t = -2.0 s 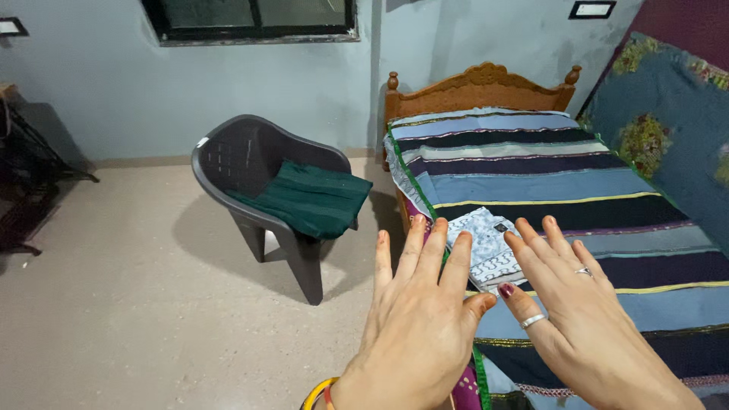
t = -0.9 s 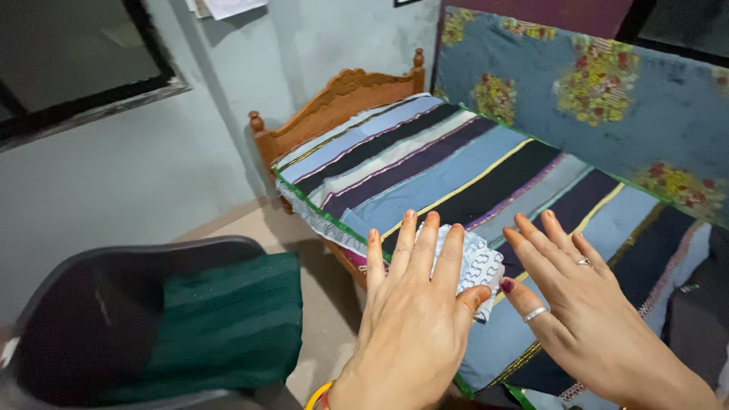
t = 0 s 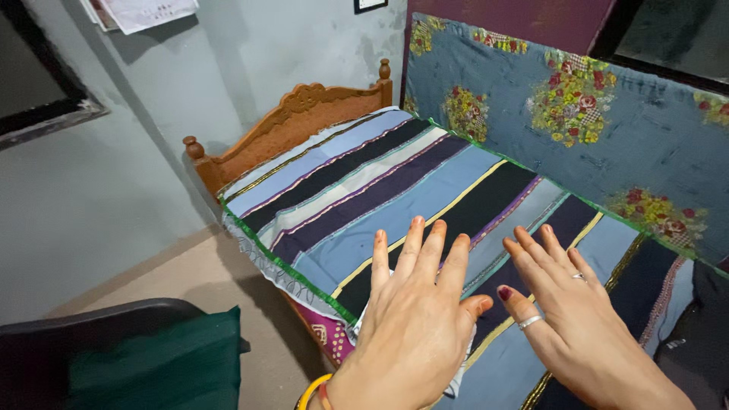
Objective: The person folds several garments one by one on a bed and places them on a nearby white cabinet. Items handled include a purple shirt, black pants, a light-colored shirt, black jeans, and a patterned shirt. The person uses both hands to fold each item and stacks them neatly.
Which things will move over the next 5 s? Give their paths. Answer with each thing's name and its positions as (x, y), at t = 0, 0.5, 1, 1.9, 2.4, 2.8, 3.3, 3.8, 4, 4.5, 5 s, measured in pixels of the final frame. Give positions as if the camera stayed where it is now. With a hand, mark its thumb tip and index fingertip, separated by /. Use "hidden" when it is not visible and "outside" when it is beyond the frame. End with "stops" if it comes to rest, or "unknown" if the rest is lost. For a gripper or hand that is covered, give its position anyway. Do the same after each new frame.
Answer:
blue and white mottled button-up shirt: (355, 315) (355, 315) (355, 315) (355, 315) (355, 315) (423, 281) (421, 279) (419, 274) (420, 273) (420, 276) (423, 266)
left hand: (484, 304)/(457, 240) (446, 227)/(437, 185) (408, 178)/(409, 149) (436, 235)/(434, 221) (415, 279)/(404, 270) (412, 282)/(400, 271) (414, 282)/(405, 273) (413, 277)/(398, 267) (412, 276)/(403, 271) (414, 281)/(406, 275) (418, 266)/(418, 262)
right hand: (508, 299)/(512, 245) (473, 237)/(486, 200) (430, 195)/(450, 175) (446, 240)/(458, 239) (437, 283)/(449, 283) (434, 284)/(442, 288) (427, 279)/(438, 279) (426, 275)/(438, 268) (426, 275)/(441, 267) (427, 279)/(434, 272) (434, 275)/(445, 263)

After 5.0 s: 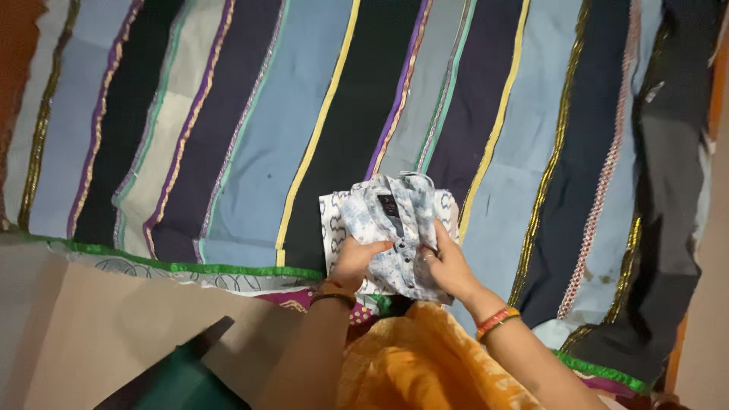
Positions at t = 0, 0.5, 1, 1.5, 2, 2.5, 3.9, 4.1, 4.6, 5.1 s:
left hand: (390, 245)/(386, 229) (482, 305)/(485, 241) outside unknown
right hand: (425, 250)/(434, 216) (610, 403)/(570, 330) outside unknown

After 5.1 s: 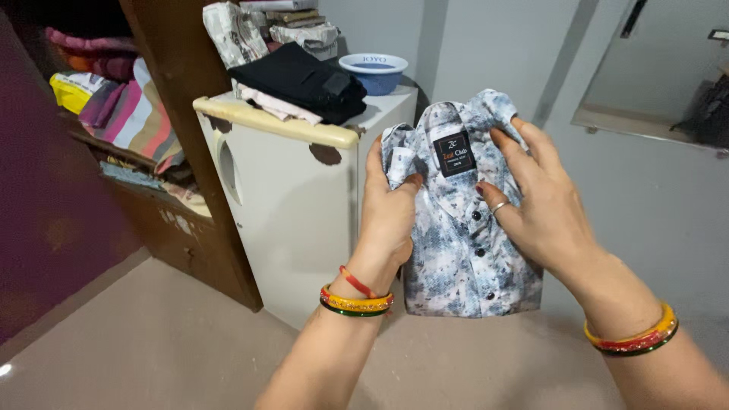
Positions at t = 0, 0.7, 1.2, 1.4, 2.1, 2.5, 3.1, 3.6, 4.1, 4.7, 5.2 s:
blue and white mottled button-up shirt: (467, 213) (443, 81) (417, 46) (386, 35) (320, 70) (320, 73) (317, 53) stops
left hand: (419, 178)/(391, 132) (394, 90)/(370, 58) (331, 54)/(297, 22) (298, 33)/(269, 1) (256, 78)/(226, 64) (255, 80)/(213, 62) (298, 78)/(293, 74) (297, 81)/(294, 77) (323, 76)/(301, 55) (334, 92)/(313, 67) (290, 107)/(259, 76)
right hand: (480, 189)/(495, 130) (434, 88)/(435, 50) (375, 48)/(368, 9) (343, 28)/outside (293, 71)/(281, 47) (295, 82)/(283, 63) (310, 100)/(300, 80) (307, 105)/(300, 84) (334, 103)/(327, 79) (342, 104)/(334, 79) (301, 108)/(286, 78)

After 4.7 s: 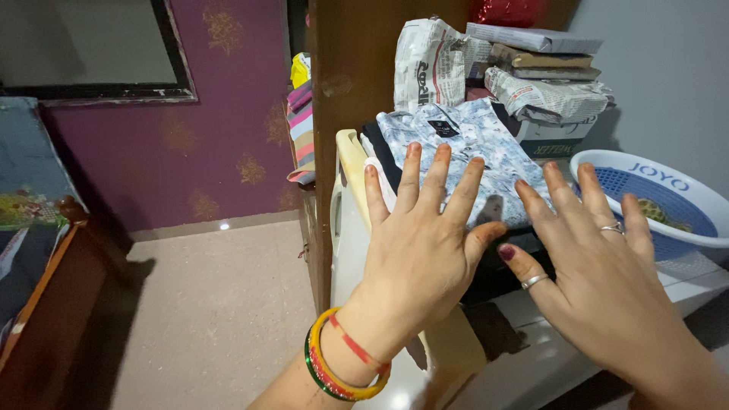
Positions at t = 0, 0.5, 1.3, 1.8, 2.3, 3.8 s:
left hand: (497, 228)/(475, 160) (347, 256)/(305, 180) outside unknown
right hand: (508, 253)/(525, 186) (380, 255)/(392, 178) outside outside outside outside

